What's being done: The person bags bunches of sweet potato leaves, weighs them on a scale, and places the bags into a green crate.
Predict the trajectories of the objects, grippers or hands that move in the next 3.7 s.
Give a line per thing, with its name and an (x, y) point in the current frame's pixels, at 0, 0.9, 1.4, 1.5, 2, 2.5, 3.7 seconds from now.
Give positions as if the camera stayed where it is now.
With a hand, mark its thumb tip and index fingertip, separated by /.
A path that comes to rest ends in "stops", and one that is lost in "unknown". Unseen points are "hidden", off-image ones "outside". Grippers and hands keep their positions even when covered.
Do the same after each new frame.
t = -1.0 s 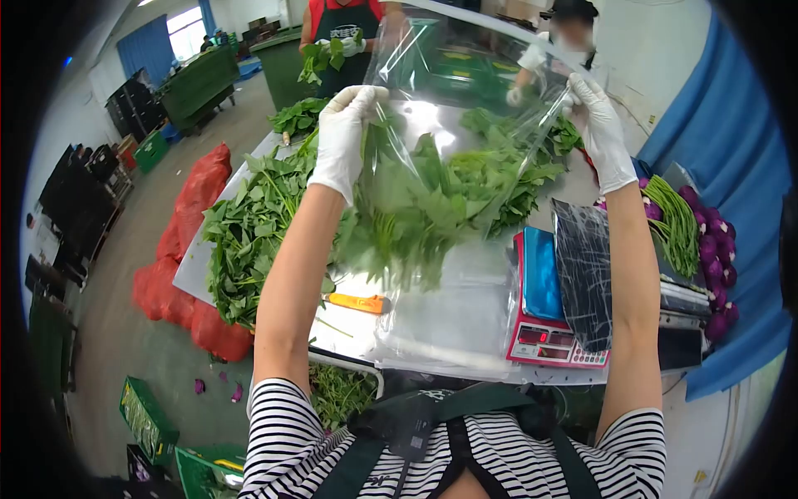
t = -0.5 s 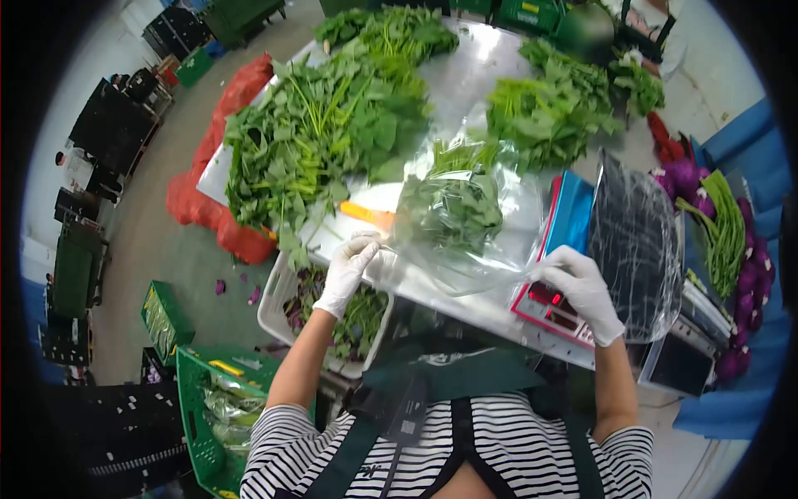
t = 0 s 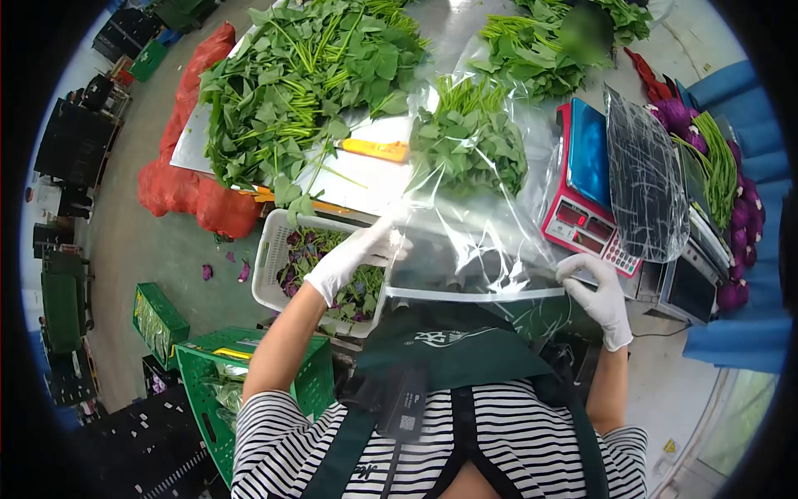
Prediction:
clear plastic bag of sweet potato leaves: (471, 168) (457, 182) (460, 181) (466, 175) (475, 162) (474, 142) (487, 141)
left hand: (380, 212)/(402, 236) (398, 278)/(395, 288) (389, 284)/(385, 294) (381, 276)/(378, 271) (408, 211)/(434, 190) (391, 184)/(406, 181) (490, 160)/(493, 122)
right hand: (566, 284)/(567, 274) (399, 301)/(403, 296) (543, 394)/(542, 391) (558, 409)/(559, 407) (523, 223)/(518, 209) (535, 195)/(529, 195) (537, 203)/(534, 203)

